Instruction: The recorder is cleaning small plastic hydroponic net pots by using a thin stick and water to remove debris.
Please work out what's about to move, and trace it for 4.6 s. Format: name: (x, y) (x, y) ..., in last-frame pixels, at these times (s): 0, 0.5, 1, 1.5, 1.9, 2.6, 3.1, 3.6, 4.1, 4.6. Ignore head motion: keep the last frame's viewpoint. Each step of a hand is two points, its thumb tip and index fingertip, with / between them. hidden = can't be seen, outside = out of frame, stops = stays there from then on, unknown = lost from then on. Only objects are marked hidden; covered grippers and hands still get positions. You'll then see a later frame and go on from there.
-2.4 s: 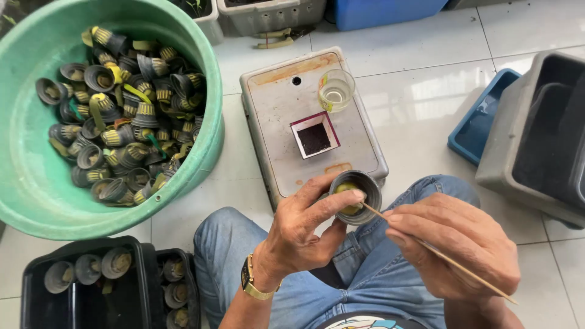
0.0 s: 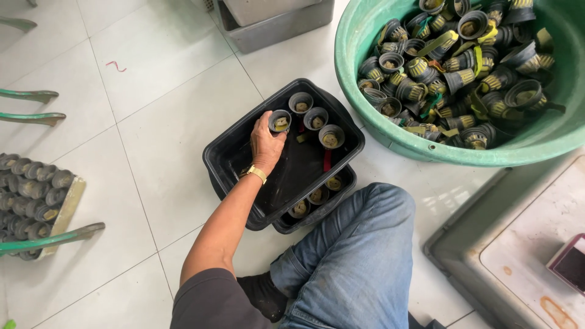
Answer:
thin wooden stick: hidden hidden hidden (494, 326) outside outside outside outside outside outside
grey net pot with yellow wick: (280, 122) (277, 119) (284, 113) (295, 128) stops
grey net pot with yellow wick: (525, 95) (525, 95) (525, 95) (525, 95) (514, 72) outside outside outside outside outside
left hand: (285, 131)/(270, 111) (278, 132)/(268, 108) (277, 132)/(269, 104) (474, 100)/(487, 82) (502, 114)/(508, 84) (573, 270)/outside outside outside outside outside

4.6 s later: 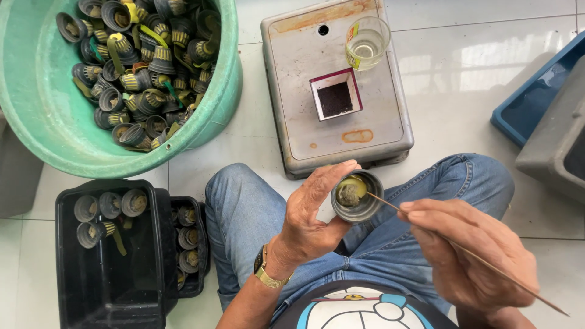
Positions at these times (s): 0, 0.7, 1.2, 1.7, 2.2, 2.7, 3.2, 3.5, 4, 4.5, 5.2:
thin wooden stick: (468, 254) (439, 257) (437, 256) (434, 257) (434, 255) (445, 250) (451, 258) (446, 251) (480, 219) (451, 186) (448, 28)
grey net pot with yellow wick: (356, 196) (364, 195) (366, 197) (369, 198) (371, 198) (373, 200) (372, 201) (374, 202) (364, 203) (382, 217) (331, 83)
left hand: (356, 211)/(353, 165) (360, 207)/(357, 165) (365, 209)/(361, 168) (367, 208)/(366, 169) (364, 208)/(372, 172) (370, 212)/(371, 173) (369, 215)/(369, 174) (371, 215)/(370, 173) (367, 219)/(360, 169) (373, 242)/(385, 183) (333, 128)/(328, 61)
right hand: (411, 213)/(417, 205) (394, 222)/(401, 211) (386, 217)/(395, 208) (386, 218)/(393, 208) (386, 219)/(394, 210) (395, 216)/(404, 206) (396, 220)/(406, 211) (391, 217)/(399, 206) (440, 200)/(440, 189) (421, 194)/(412, 187) (450, 22)/(440, 32)

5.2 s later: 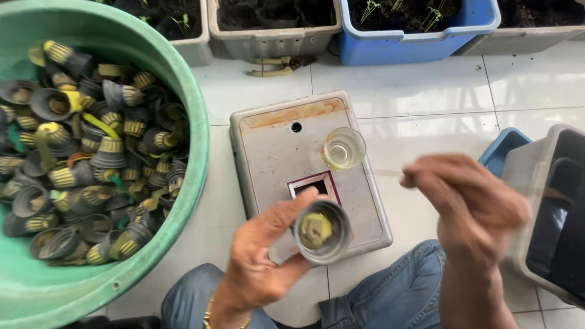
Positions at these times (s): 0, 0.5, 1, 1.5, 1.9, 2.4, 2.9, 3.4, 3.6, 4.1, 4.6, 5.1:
thin wooden stick: (430, 175) (380, 134) (379, 139) (421, 140) (386, 163) (343, 187) (339, 189) (347, 187) (375, 165) (384, 142) (381, 174) (373, 186)
grey net pot with yellow wick: (322, 231) (275, 192) (270, 191) (269, 188) (269, 198) (279, 213) (277, 214) (278, 214) (275, 204) (278, 196) (277, 189) (288, 206)
left hand: (322, 259)/(315, 197) (270, 215)/(264, 171) (268, 210)/(257, 168) (272, 209)/(258, 165) (263, 215)/(258, 169) (259, 231)/(275, 191) (258, 232)/(272, 191) (260, 232)/(273, 191) (267, 231)/(273, 182) (272, 224)/(275, 176) (275, 218)/(273, 170) (284, 237)/(285, 186)
right hand: (432, 172)/(422, 175) (372, 135)/(371, 130) (370, 140)/(369, 134) (409, 127)/(416, 123) (391, 162)/(392, 169) (336, 196)/(331, 185) (334, 197)/(329, 186) (341, 193)/(337, 184) (377, 163)/(374, 165) (396, 135)/(389, 137) (376, 172)/(375, 173) (377, 183)/(373, 185)

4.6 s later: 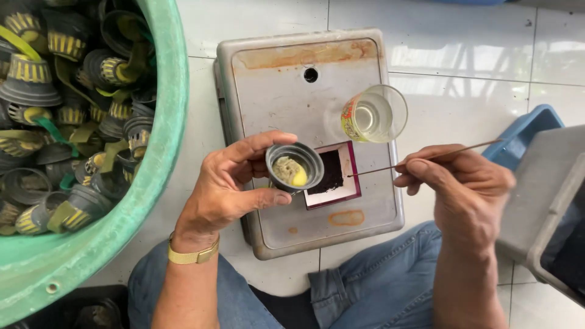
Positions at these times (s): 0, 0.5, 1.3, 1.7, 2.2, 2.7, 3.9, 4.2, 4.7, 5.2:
thin wooden stick: (426, 158) (405, 168) (487, 291) outside outside outside outside outside outside outside
grey net pot with yellow wick: (294, 166) (307, 191) (329, 297) outside outside outside (366, 305) (371, 308) (375, 306) (380, 309)
left hand: (288, 204)/(290, 139) (299, 229)/(307, 165) (323, 317)/(328, 287) outside outside outside (355, 323)/(343, 316) (358, 321)/(345, 318) (359, 320)/(351, 317) (354, 321)/(354, 320)
right hand: (420, 155)/(417, 156) (411, 164)/(404, 166) (513, 297)/(494, 290) outside outside outside outside outside outside outside

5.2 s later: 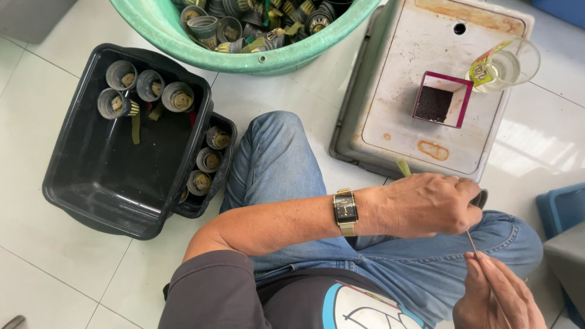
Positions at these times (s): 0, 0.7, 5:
grey net pot with yellow wick: (480, 198) (484, 199) (115, 127)
left hand: (446, 211)/(449, 206) (462, 214)/(451, 207) outside

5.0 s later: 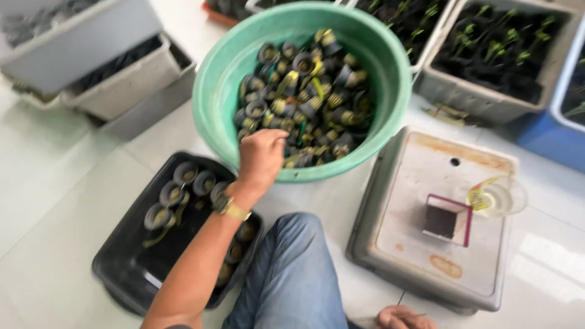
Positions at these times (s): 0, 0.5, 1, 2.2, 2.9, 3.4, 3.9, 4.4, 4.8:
grey net pot with yellow wick: hidden hidden (374, 118) (438, 284) (448, 302) (443, 296) (449, 299) (456, 306) (452, 301)
left hand: (279, 136)/(284, 131) (352, 67)/(333, 74) (368, 114)/(373, 115) (436, 288)/(447, 253) (449, 312)/(460, 274) (446, 308)/(456, 271) (443, 301)/(454, 271) (450, 308)/(460, 278) (447, 309)/(456, 275)

